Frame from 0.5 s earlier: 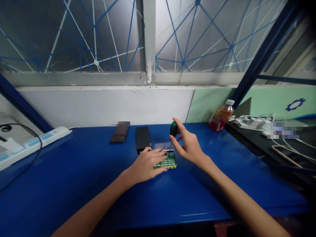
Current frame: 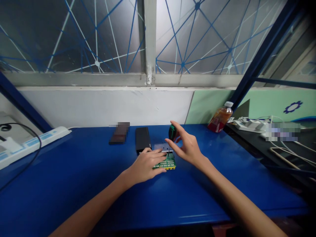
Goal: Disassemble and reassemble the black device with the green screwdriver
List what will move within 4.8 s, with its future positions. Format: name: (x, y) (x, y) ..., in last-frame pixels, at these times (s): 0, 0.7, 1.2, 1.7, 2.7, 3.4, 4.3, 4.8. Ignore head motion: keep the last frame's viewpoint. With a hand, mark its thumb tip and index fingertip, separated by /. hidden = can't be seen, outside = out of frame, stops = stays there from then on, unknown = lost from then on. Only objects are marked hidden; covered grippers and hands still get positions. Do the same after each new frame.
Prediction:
green and black screwdriver: (171, 138) (171, 137) (169, 140) (169, 139) (169, 138) (173, 136) (173, 136) (176, 134)
right hand: (170, 140)/(172, 121) (170, 141)/(173, 120) (169, 142)/(169, 123) (169, 140)/(167, 121) (168, 137)/(166, 122) (170, 138)/(173, 119) (172, 138)/(173, 120) (175, 134)/(176, 119)

